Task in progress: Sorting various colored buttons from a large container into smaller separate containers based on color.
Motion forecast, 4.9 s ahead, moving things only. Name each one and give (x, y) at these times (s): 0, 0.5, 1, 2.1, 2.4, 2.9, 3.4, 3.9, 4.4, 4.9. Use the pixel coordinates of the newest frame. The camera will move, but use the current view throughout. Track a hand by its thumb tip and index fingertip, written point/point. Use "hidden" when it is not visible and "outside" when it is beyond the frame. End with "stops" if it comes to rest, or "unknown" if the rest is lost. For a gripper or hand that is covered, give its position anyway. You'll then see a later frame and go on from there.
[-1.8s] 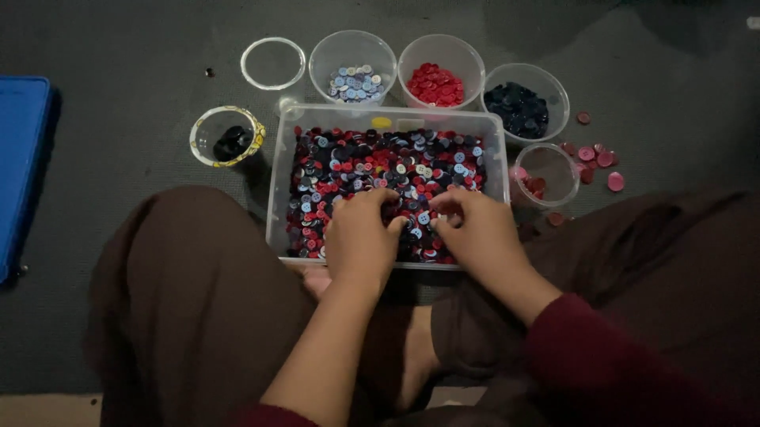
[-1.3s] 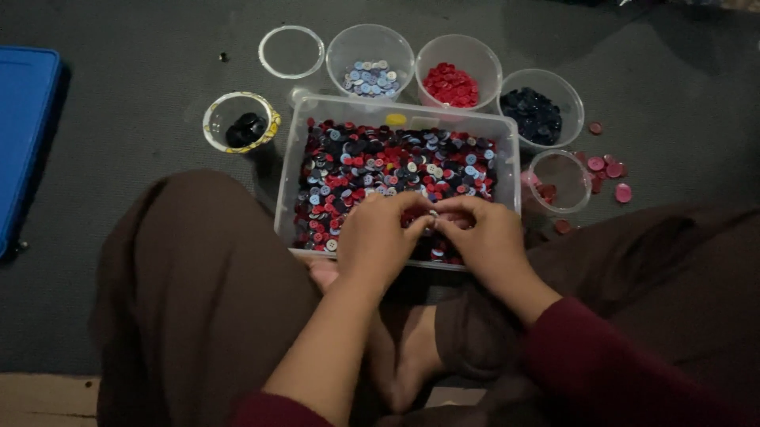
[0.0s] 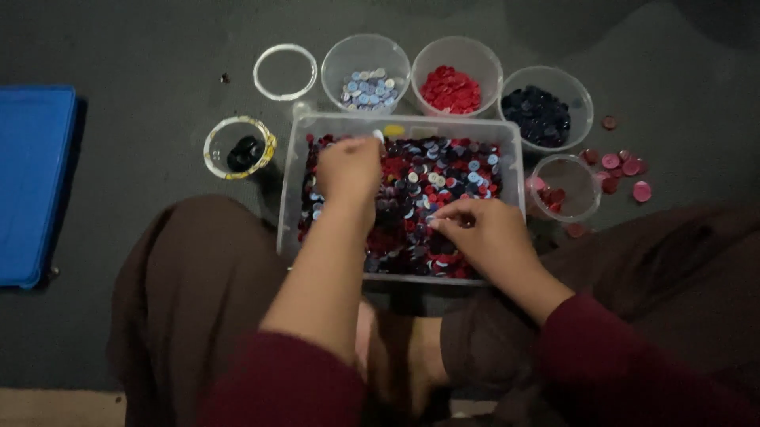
light blue button: (432, 221) (424, 188) hidden hidden hidden hidden hidden hidden hidden hidden
light blue button: hidden hidden hidden hidden hidden hidden hidden (454, 183) (420, 192) (406, 198)
left hand: (374, 149)/(372, 151) (376, 169)/(372, 168) (388, 212)/(382, 205) (394, 201)/(385, 186) (385, 200)/(380, 190) (421, 202)/(420, 193) (425, 213)/(419, 202) (450, 196)/(447, 187) (420, 197)/(416, 197) (407, 204)/(402, 203)
right hand: (440, 229)/(438, 220) (433, 199)/(432, 197) (389, 143)/(398, 128) (460, 185)/(460, 173) (451, 206)/(448, 189) (457, 202)/(451, 187) (475, 183)/(481, 182) (462, 181)/(456, 183) (464, 198)/(465, 198) (461, 197)/(465, 180)

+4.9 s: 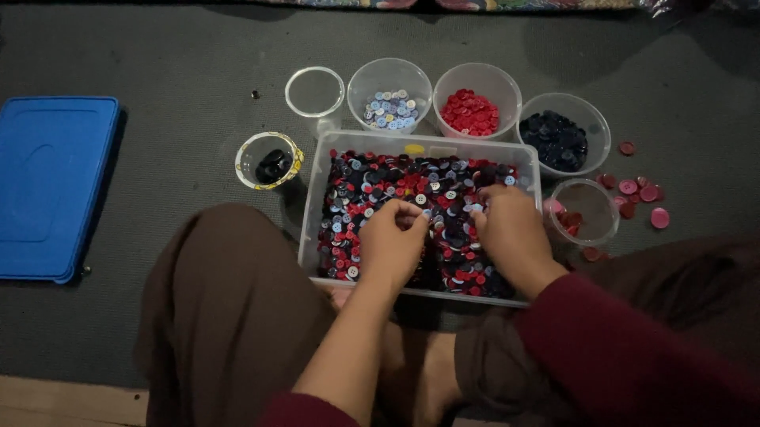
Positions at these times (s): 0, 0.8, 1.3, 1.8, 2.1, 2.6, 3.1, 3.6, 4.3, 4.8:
light blue button: (425, 215) (410, 195) (400, 117) hidden hidden hidden hidden hidden hidden hidden
light blue button: (476, 210) (463, 199) (452, 196) hidden hidden hidden hidden hidden hidden hidden
left hand: (426, 221)/(421, 220) (405, 203)/(405, 206) (404, 123)/(383, 119) (397, 213)/(387, 203) (427, 250)/(412, 231) (436, 246)/(429, 234) (440, 261)/(428, 232) (441, 274)/(440, 268) (393, 243)/(390, 228) (404, 230)/(404, 207)
right hand: (479, 215)/(483, 199) (468, 197)/(466, 193) (461, 195)/(456, 192) (414, 120)/(420, 111) (456, 232)/(453, 220) (460, 258)/(454, 238) (480, 274)/(479, 240) (484, 275)/(476, 268) (484, 268)/(480, 251) (438, 267)/(421, 248)

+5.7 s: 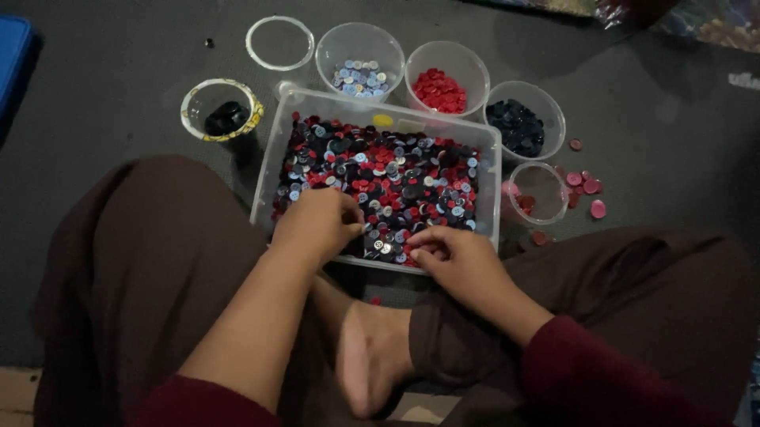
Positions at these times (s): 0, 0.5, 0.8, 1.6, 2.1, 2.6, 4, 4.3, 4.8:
light blue button: hidden hidden hidden (362, 191) (326, 176) (327, 176) (355, 197) (358, 201) (357, 207)
left hand: (356, 230)/(357, 228) (341, 188)/(332, 194) (328, 183)/(320, 187) (356, 194)/(360, 182) (322, 182)/(320, 175) (323, 184)/(321, 176) (346, 203)/(355, 197) (348, 207)/(356, 200) (351, 216)/(351, 214)
right hand: (418, 259)/(410, 249) (381, 241)/(374, 233) (375, 249)/(370, 238) (390, 203)/(389, 200) (388, 239)/(383, 228) (376, 237)/(372, 224) (383, 248)/(384, 238) (397, 234)/(398, 229) (431, 246)/(429, 221)

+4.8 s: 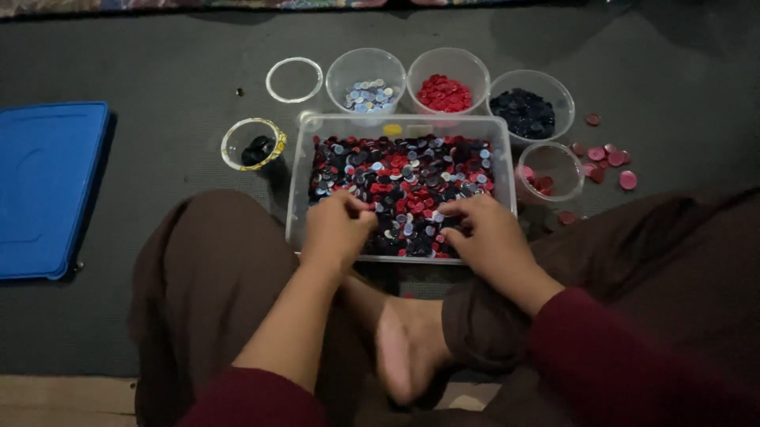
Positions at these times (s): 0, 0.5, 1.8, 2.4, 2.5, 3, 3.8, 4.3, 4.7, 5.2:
light blue button: (370, 209) (370, 221) (364, 201) (366, 195) (373, 193) (374, 88) hidden hidden hidden hidden
light blue button: hidden hidden (375, 173) (404, 172) (409, 165) (419, 186) (414, 166) (415, 166) hidden hidden
left hand: (366, 217)/(366, 216) (367, 226)/(370, 219) (362, 206)/(367, 206) (362, 198)/(365, 201) (370, 197)/(372, 199) (374, 90)/(358, 94) (399, 167)/(399, 165) (352, 180)/(350, 189) (365, 180)/(364, 178) (407, 181)/(408, 181)
right hand: (446, 237)/(440, 214) (443, 241)/(436, 221) (380, 179)/(376, 169) (405, 177)/(409, 175) (405, 172)/(407, 168) (420, 193)/(416, 185) (423, 162)/(428, 160) (415, 171)/(420, 166) (416, 131)/(423, 126) (462, 182)/(463, 178)

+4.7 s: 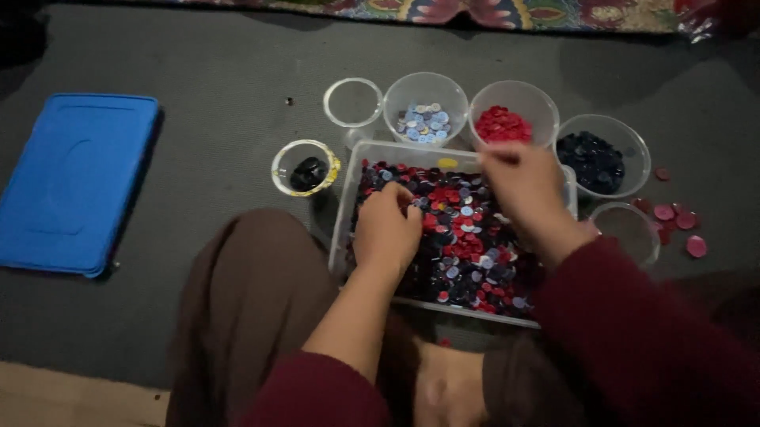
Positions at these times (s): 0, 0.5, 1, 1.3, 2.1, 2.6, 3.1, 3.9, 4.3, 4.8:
light blue button: hidden hidden hidden (435, 218) (422, 180) hidden hidden hidden hidden hidden
light blue button: hidden hidden hidden hidden (459, 184) (449, 134) hidden hidden hidden hidden
left hand: (411, 211)/(409, 207) (453, 212)/(454, 211) (437, 223)/(434, 219) (432, 222)/(431, 220) (419, 186)/(415, 186) (416, 191)/(406, 180) (429, 248)/(426, 214) (374, 190)/(378, 176) (382, 186)/(380, 181) (387, 197)/(391, 192)
right hand: (471, 163)/(478, 156) (511, 219)/(512, 213) (488, 208)/(493, 187) (471, 228)/(457, 219) (465, 185)/(461, 184) (452, 136)/(453, 138) (442, 234)/(434, 213) (469, 228)/(474, 221) (479, 230)/(482, 222) (460, 225)/(461, 216)

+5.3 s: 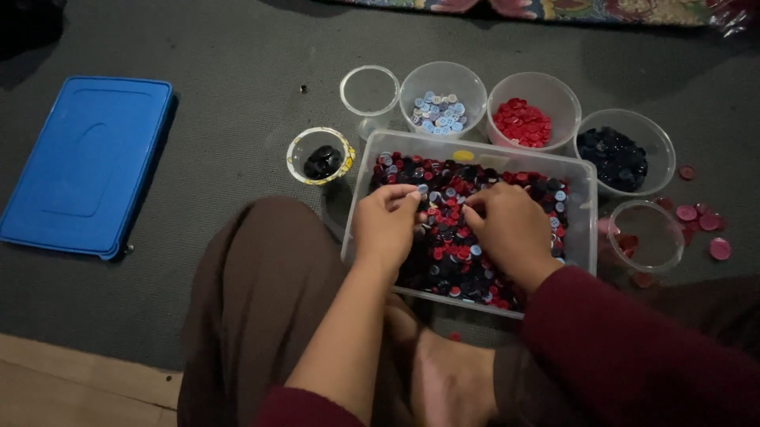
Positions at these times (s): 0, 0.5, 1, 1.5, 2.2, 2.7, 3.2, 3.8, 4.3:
left hand: (416, 198)/(416, 193) (426, 194)/(427, 193) (426, 202)/(428, 199) (432, 155)/(440, 158) (433, 233)/(425, 220) (425, 225)/(417, 222) (411, 223)/(396, 205) (479, 296)/(431, 226) (447, 232)/(420, 203)
right hand: (465, 213)/(472, 210) (487, 207)/(476, 206) (499, 211)/(492, 199) (480, 229)/(477, 219) (485, 122)/(492, 112) (462, 227)/(496, 191) (471, 273)/(443, 256) (480, 294)/(508, 244) (526, 251)/(495, 219)

